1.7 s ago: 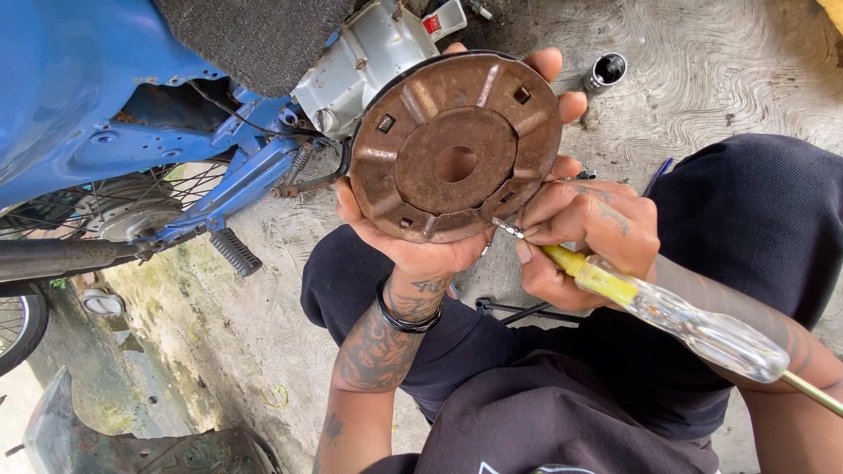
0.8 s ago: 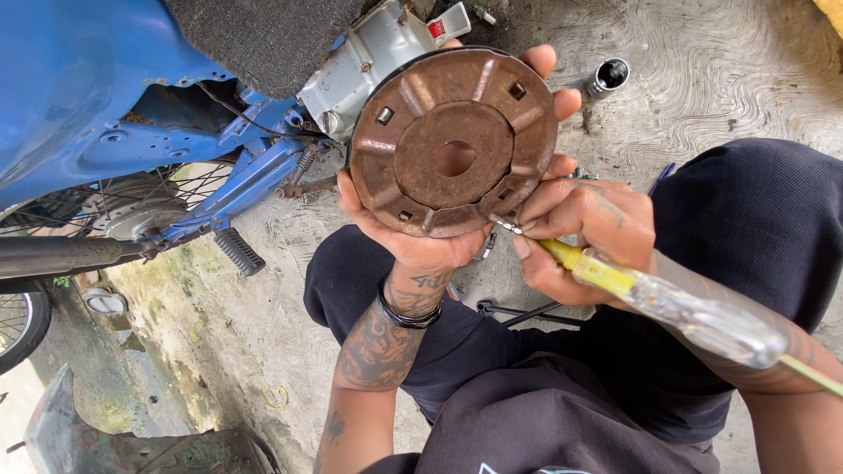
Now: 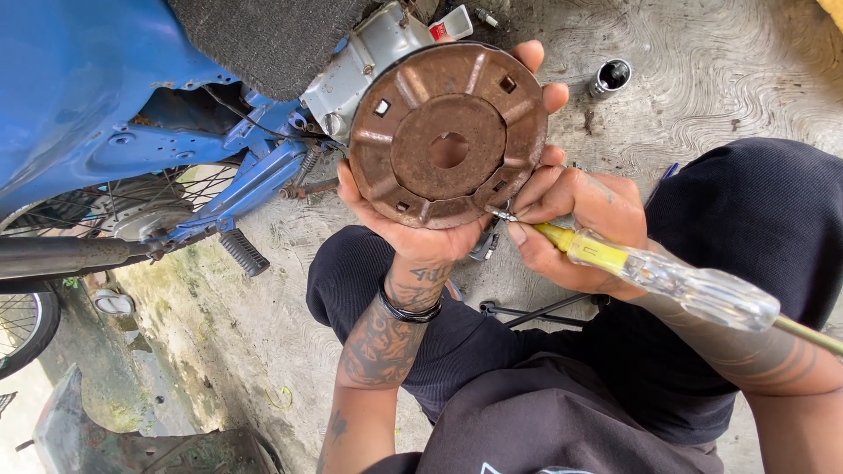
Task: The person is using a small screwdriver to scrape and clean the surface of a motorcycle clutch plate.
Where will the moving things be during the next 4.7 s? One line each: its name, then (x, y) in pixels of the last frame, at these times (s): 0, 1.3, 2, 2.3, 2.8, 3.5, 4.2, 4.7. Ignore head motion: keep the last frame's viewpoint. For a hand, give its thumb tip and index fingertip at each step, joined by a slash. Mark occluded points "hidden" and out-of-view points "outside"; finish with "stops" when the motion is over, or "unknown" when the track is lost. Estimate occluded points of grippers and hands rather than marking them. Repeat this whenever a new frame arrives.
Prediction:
rusty round clutch plate: (448, 136) (450, 135) (442, 142) (440, 145) (436, 142) (428, 137) (434, 137) (436, 137)
yellow and clear screwdriver with long bolt: (639, 267) (641, 278) (633, 284) (633, 282) (618, 293) (618, 284) (617, 275) (622, 267)
left hand: (340, 157)/(454, 54) (339, 160)/(454, 49) (338, 197)/(449, 51) (339, 205)/(449, 54) (331, 195)/(433, 48) (323, 184)/(419, 47) (334, 188)/(423, 48) (337, 181)/(432, 52)
right hand: (514, 232)/(542, 224) (518, 238)/(544, 233) (511, 235)/(537, 232) (509, 240)/(536, 234) (506, 233)/(529, 231) (514, 226)/(520, 225) (513, 213)/(528, 217) (516, 213)/(532, 213)

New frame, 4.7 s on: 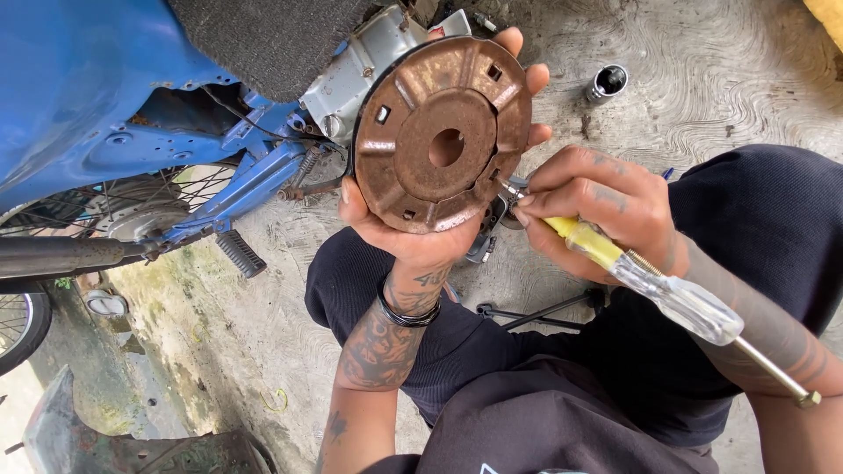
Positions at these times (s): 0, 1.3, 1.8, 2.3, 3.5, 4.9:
yellow and clear screwdriver with long bolt: (630, 270) (641, 242) (641, 247) (638, 263) (617, 272) (679, 208)
left hand: (342, 179)/(440, 49) (349, 174)/(437, 42) (355, 171)/(448, 42) (355, 164)/(448, 42) (359, 161)/(453, 45) (358, 196)/(445, 58)
right hand: (522, 214)/(539, 214) (534, 193)/(553, 188) (539, 191)/(553, 188) (531, 195)/(546, 200) (536, 193)/(541, 197) (552, 180)/(581, 171)

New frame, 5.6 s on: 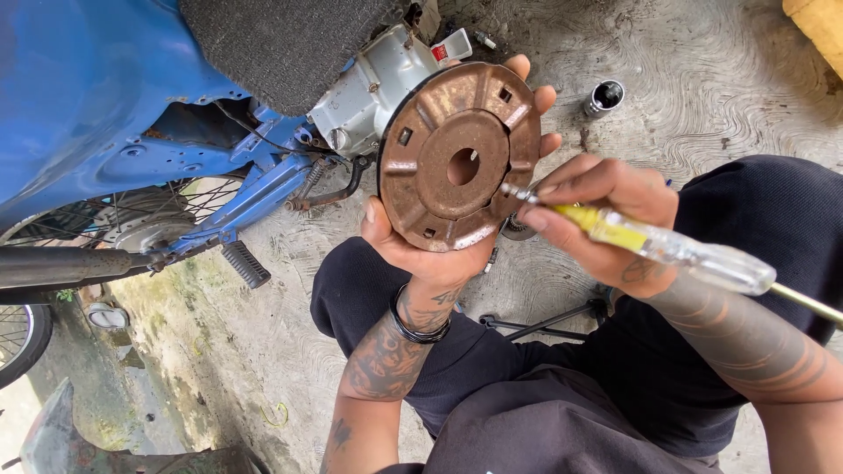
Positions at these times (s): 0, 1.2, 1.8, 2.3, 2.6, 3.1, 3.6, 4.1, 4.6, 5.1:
rusty round clutch plate: (458, 157) (497, 165) (504, 165) (498, 152) (496, 155) (523, 166) stops
yellow and clear screwdriver with long bolt: (648, 242) (677, 233) (676, 229) (669, 260) (653, 269) (622, 275) (647, 264) stops
left hand: (369, 199)/(459, 72) (418, 194)/(511, 87) (432, 190)/(522, 89) (408, 168)/(469, 120) (413, 167)/(507, 81) (426, 168)/(492, 143) (431, 169)/(487, 146) (433, 169)/(492, 147) (438, 168)/(495, 142) (439, 168)/(496, 140)
right hand: (532, 222)/(559, 203) (536, 208)/(580, 213) (542, 206)/(583, 212) (535, 214)/(571, 210) (528, 218)/(563, 215) (525, 214)/(540, 205) (532, 212)/(547, 208) (538, 216)/(554, 215) (536, 215)/(556, 213) (538, 210)/(560, 210)

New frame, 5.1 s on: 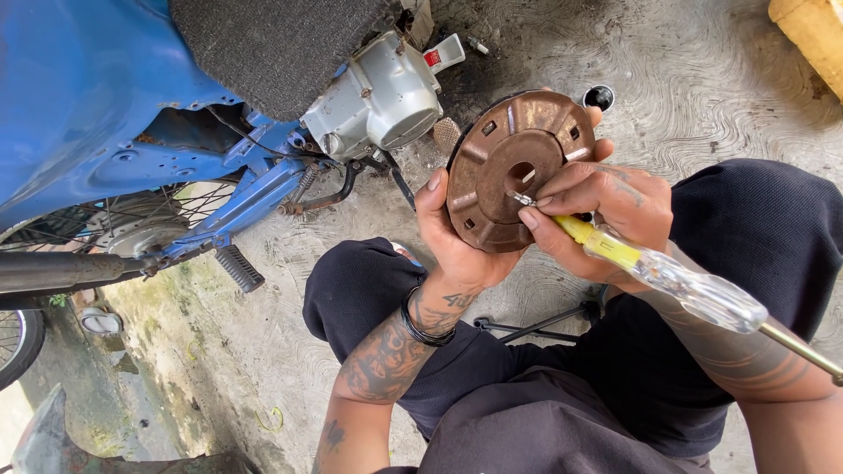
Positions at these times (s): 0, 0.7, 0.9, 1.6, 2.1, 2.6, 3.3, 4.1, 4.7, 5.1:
rusty round clutch plate: (519, 171) (523, 171) (526, 173) (530, 175) (526, 174) (524, 172) (522, 172) (527, 170) (534, 174) (493, 157)
yellow and clear screwdriver with long bolt: (643, 265) (641, 268) (646, 266) (645, 266) (644, 262) (638, 267) (618, 273) (627, 267) (637, 265) (602, 266)
left hand: (433, 172)/(489, 144) (433, 170)/(493, 145) (439, 169)/(493, 143) (441, 167)/(501, 143) (440, 168)/(496, 142) (438, 164)/(496, 148) (433, 164)/(497, 153) (442, 167)/(502, 148) (448, 164)/(511, 150) (411, 152)/(475, 117)
right hand: (530, 213)/(551, 213) (530, 215)/(550, 209) (535, 212)/(552, 208) (533, 211)/(551, 206) (529, 205)/(553, 204) (519, 214)/(542, 218) (509, 221)/(527, 219) (516, 217)/(534, 216) (520, 212)/(537, 219) (504, 220)/(518, 225)

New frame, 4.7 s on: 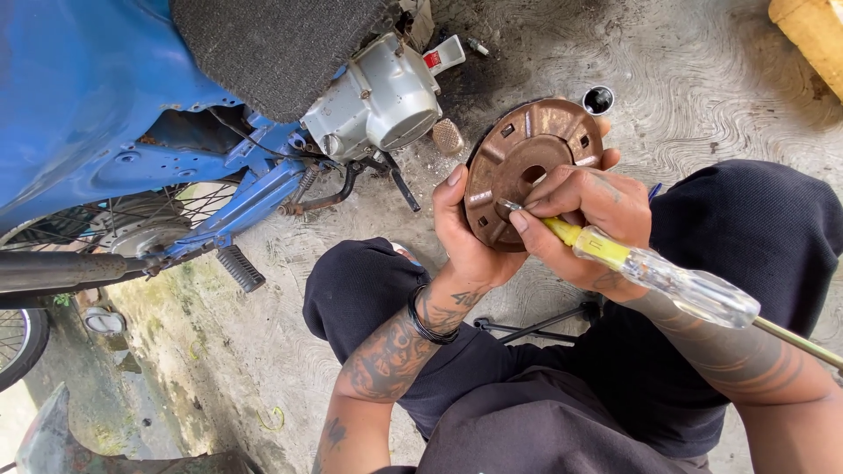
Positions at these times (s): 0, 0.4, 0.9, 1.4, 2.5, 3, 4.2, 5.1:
rusty round clutch plate: (532, 174) (492, 157) (454, 154) (447, 163) (462, 164) (453, 162) (487, 157) (486, 176)
yellow and clear screwdriver with long bolt: (635, 265) (600, 266) (601, 266) (611, 261) (613, 283) (607, 268) (732, 179) (704, 256)
left hand: (446, 164)/(509, 150) (410, 151)/(473, 117) (386, 177)/(458, 78) (388, 205)/(448, 81) (399, 212)/(448, 81) (405, 221)/(447, 84) (416, 137)/(498, 94) (435, 156)/(501, 132)
right hand: (518, 212)/(535, 219) (502, 220)/(516, 225) (483, 241)/(494, 239) (495, 233)/(504, 235) (501, 257)/(503, 252) (507, 248)/(502, 238) (598, 166)/(616, 167) (613, 228)/(633, 220)

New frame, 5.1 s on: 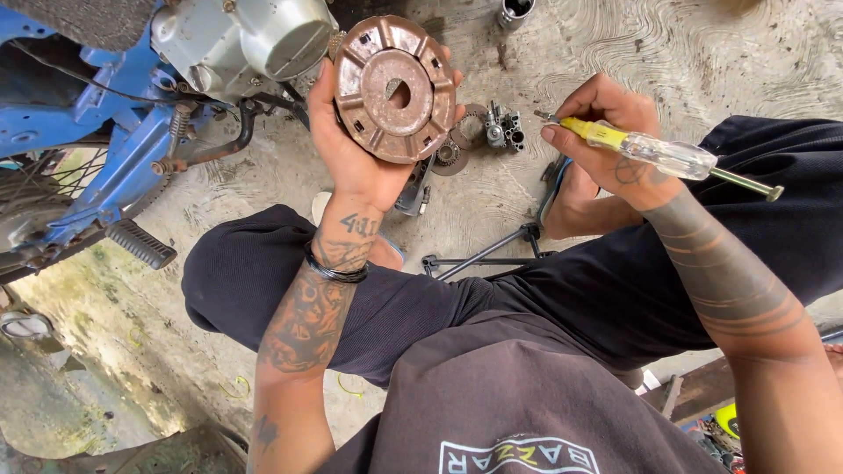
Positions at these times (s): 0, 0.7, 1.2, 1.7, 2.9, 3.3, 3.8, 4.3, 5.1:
rusty round clutch plate: (395, 90) (396, 115) (408, 140) (398, 140) (410, 140) stops
yellow and clear screwdriver with long bolt: (639, 146) (600, 177) (519, 203) (535, 189) (527, 199) (525, 201) (535, 192) stops
left hand: (327, 71)/(404, 31) (335, 94)/(405, 54) (345, 126)/(388, 107) (340, 122)/(397, 107) (367, 132)/(417, 107) (366, 132)/(420, 105) (378, 144)/(417, 101) (374, 139)/(416, 101) (369, 135)/(423, 109)
right hand: (546, 133)/(565, 119) (510, 171)/(506, 155) (451, 186)/(448, 177) (462, 164)/(464, 154) (458, 167)/(449, 162) (459, 167)/(461, 160) (463, 159)/(473, 158) stops

